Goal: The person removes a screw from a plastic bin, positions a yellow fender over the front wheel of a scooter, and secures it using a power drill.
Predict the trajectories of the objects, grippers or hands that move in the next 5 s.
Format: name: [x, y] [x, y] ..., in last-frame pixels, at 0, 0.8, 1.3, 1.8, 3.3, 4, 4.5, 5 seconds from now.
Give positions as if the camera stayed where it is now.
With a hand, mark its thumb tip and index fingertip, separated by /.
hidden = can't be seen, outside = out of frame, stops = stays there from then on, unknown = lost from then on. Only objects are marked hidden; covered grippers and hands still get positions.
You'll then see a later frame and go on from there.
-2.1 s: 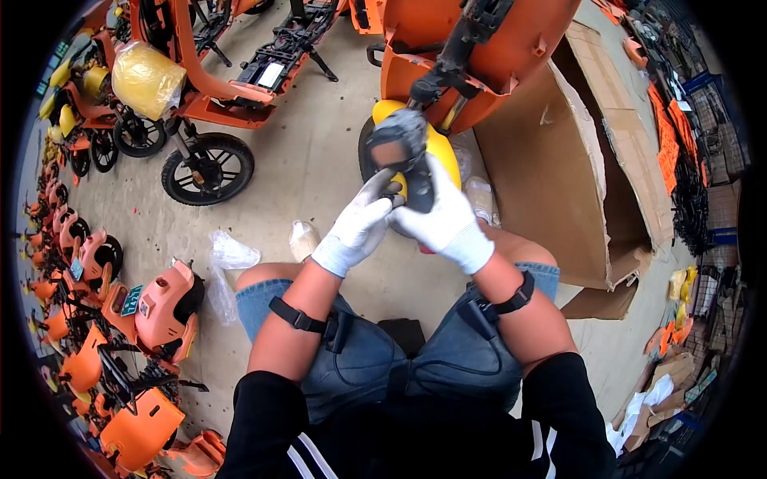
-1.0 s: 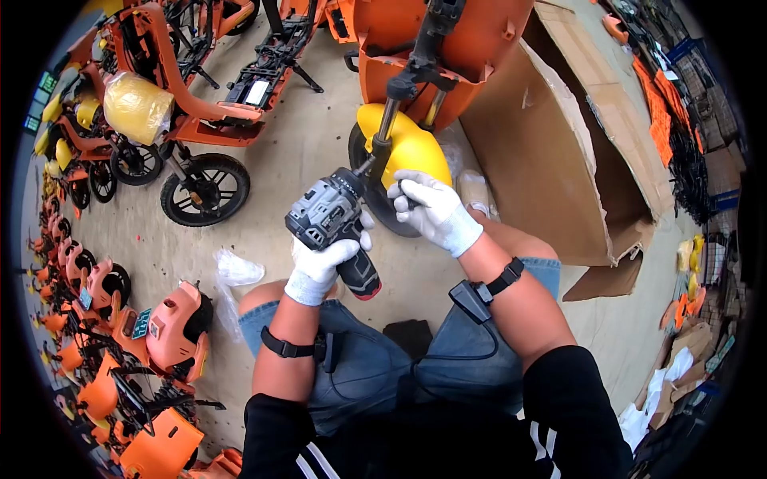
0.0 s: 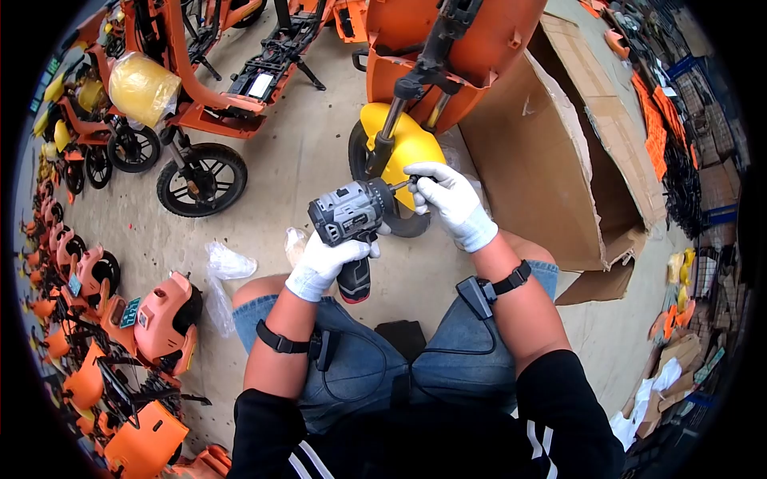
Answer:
grey cordless power drill: [350, 218] [343, 215] [325, 193] [317, 194] [319, 203] [334, 200] [352, 194] [357, 190]
small black screw: [413, 180] [410, 178] [388, 149] hidden hidden hidden [374, 168] [378, 165]
left hand: [367, 245]/[373, 205] [357, 241]/[367, 197] [335, 222]/[352, 183] [327, 212]/[337, 180] [327, 215]/[336, 195] [338, 215]/[347, 196] [361, 211]/[364, 189] [366, 207]/[368, 189]
right hand: [422, 180]/[407, 167] [418, 183]/[400, 168] [449, 156]/[443, 173] [443, 196]/[440, 203] stops

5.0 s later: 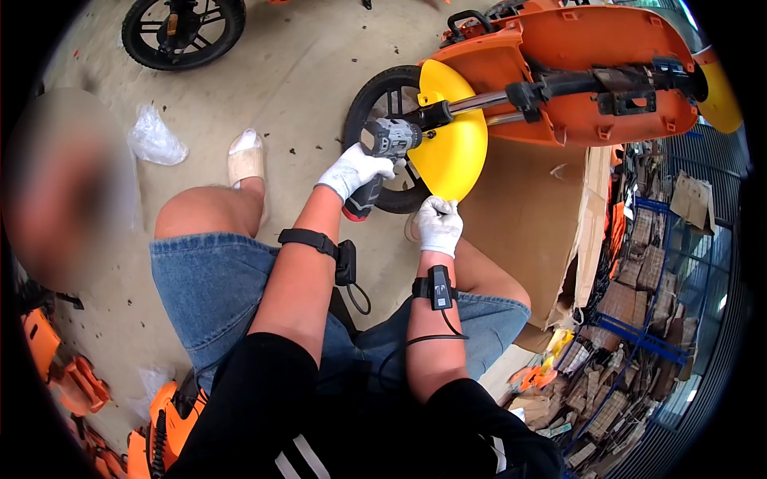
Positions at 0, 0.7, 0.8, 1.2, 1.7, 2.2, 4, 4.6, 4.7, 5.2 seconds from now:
grey cordless power drill: [388, 143] [395, 134] [395, 135] [395, 135] [396, 134] [398, 135] [419, 85] [362, 49] [378, 30] [446, 129]
yellow plastic fender: [454, 135] [456, 136] [456, 136] [456, 137] [455, 135] [456, 135] [547, 157] stops
left hand: [391, 169]/[398, 149] [398, 158]/[398, 157] [399, 158]/[399, 157] [400, 158]/[399, 156] [400, 159]/[400, 154] [402, 159]/[401, 156] [414, 104]/[446, 108] [382, 41]/[403, 51] [400, 37]/[411, 53] [456, 161]/[452, 162]
right hand: [454, 195]/[452, 197] [454, 195]/[452, 198] [454, 194]/[452, 198] [454, 195]/[451, 199] [453, 196]/[451, 199] [456, 196]/[450, 199] [423, 119]/[451, 98] [454, 163]/[461, 135] [491, 165]/[485, 143] [522, 159]/[506, 150]

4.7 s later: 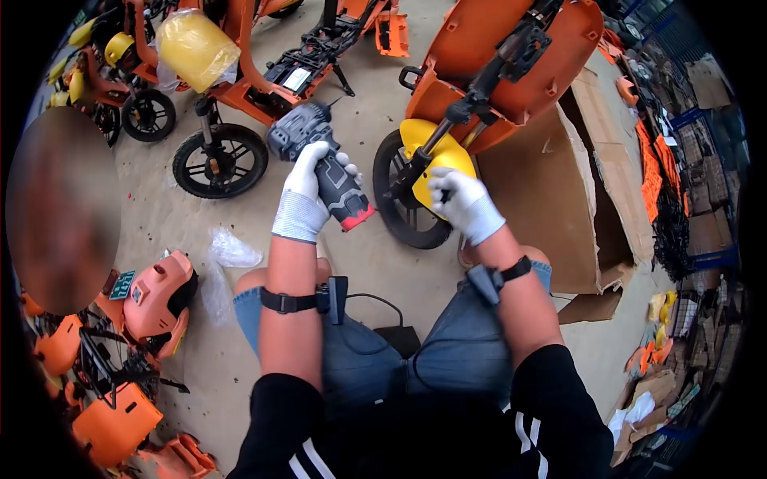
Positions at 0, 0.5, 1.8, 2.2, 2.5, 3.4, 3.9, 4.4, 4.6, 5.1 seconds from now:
grey cordless power drill: [314, 148] [379, 175] [393, 191] [393, 188] [393, 184] [363, 177] [367, 182] [371, 178] stops
yellow plastic fender: [443, 156] [443, 156] [443, 156] [443, 156] [443, 156] [430, 166] [416, 168] stops
small black screw: hidden hidden [444, 175] [444, 173] [449, 170] [397, 144] [392, 155] stops
left hand: [325, 146]/[336, 149] [391, 190]/[396, 191] [401, 213]/[404, 190] [408, 205]/[406, 184] [408, 200]/[407, 182] [374, 177]/[378, 171] [378, 185]/[381, 182] [381, 179]/[383, 181] stops
right hand: [434, 179]/[430, 166] [463, 161]/[451, 162] [453, 165]/[441, 168] [453, 162]/[441, 168] [462, 154]/[443, 161] [461, 208]/[475, 185] [447, 219]/[465, 177] [442, 217]/[466, 176] stops

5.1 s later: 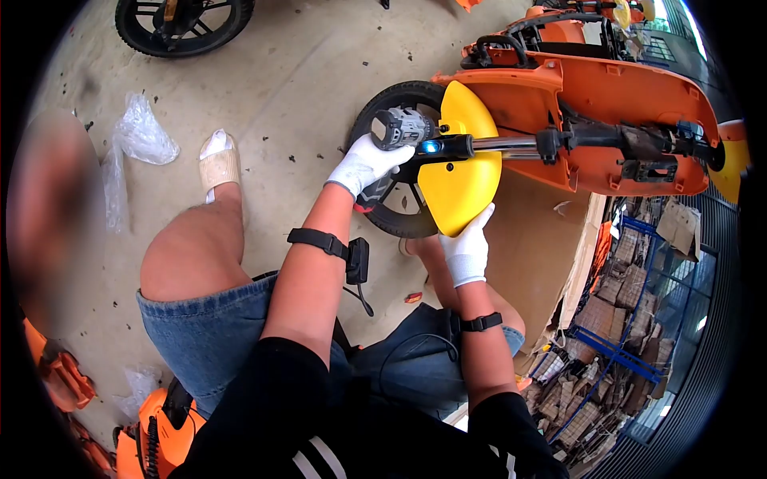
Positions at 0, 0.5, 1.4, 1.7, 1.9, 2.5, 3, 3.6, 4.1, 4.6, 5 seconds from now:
grey cordless power drill: [399, 133] [417, 121] [421, 121] [419, 119] [418, 121] [414, 122] [415, 122] [418, 127] [423, 153] [399, 152] [379, 172]
yellow plastic fender: [465, 163] [466, 164] [466, 164] [466, 164] [466, 163] [465, 163] [465, 163] [465, 164] [465, 165] [449, 161] [451, 143]
scooter front wheel and fork: [406, 162] [406, 162] [406, 162] [406, 162] [406, 162] [406, 162] [406, 162] [406, 162] [410, 161] [399, 155] [391, 155]
left hand: [414, 148]/[407, 144] [428, 143]/[415, 134] [436, 142]/[424, 135] [434, 143]/[419, 142] [430, 147]/[415, 145] [427, 146]/[415, 148] [423, 149]/[415, 145] [435, 145]/[430, 149] [440, 121]/[442, 126] [445, 120]/[436, 116] [417, 149]/[404, 140]

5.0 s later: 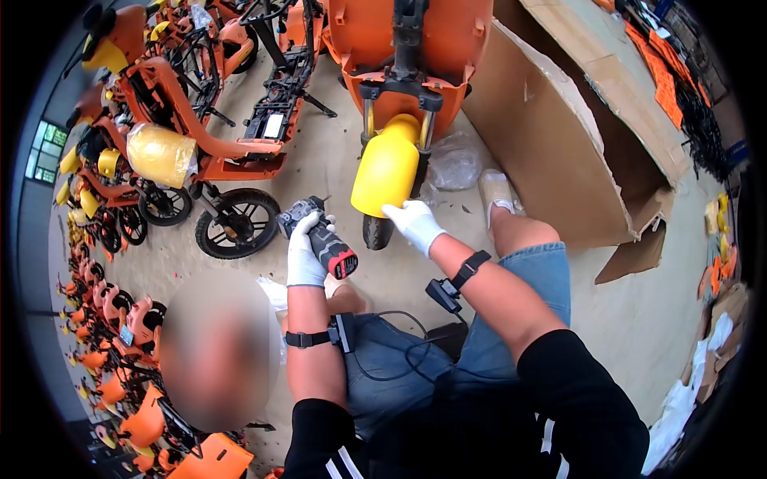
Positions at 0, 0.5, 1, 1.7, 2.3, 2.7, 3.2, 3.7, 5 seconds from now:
grey cordless power drill: [315, 232] [314, 214] [310, 210] [359, 216] [428, 188] [419, 219] [437, 212] [446, 207] [428, 209]
yellow plastic fender: [388, 166] [365, 159] stops
scooter front wheel and fork: [386, 201] [388, 182] [387, 178] [397, 180] stops
left hand: [316, 212]/[319, 211] [314, 193]/[317, 193] [309, 189]/[314, 189] [329, 197]/[352, 177] [380, 217]/[374, 191] [370, 199]/[374, 200] [393, 180]/[397, 183] [392, 173]/[399, 176] [362, 179]/[365, 197]
right hand: [385, 205]/[395, 215] [341, 198]/[347, 202] [356, 182]/[354, 187] [416, 164]/[379, 168] [413, 211]/[420, 190] [411, 237]/[404, 223] [428, 224]/[419, 220] [440, 222]/[428, 219] [423, 221]/[409, 211]

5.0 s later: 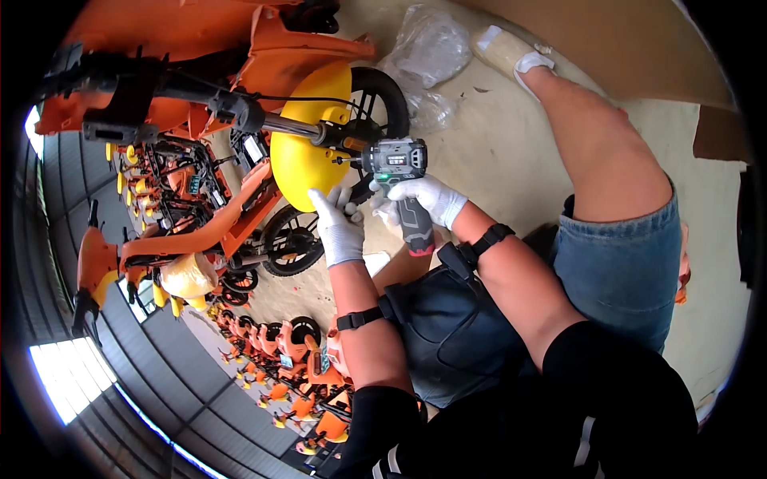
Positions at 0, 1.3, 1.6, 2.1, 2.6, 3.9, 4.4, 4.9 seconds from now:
grey cordless power drill: [395, 165] [380, 168] [375, 170] [369, 175] [368, 174] [367, 175] [366, 173] [360, 174]
left hand: [307, 188]/[338, 184] [308, 193]/[329, 199] [309, 193]/[331, 194] [311, 191]/[328, 185] [311, 192]/[330, 189] [309, 194]/[327, 188] [308, 195]/[327, 187] [317, 202]/[329, 192]
right hand: [393, 190]/[375, 185] [371, 190]/[364, 181] [364, 193]/[361, 186] [362, 197]/[359, 185] [361, 197]/[359, 190] [359, 197]/[357, 182] stops

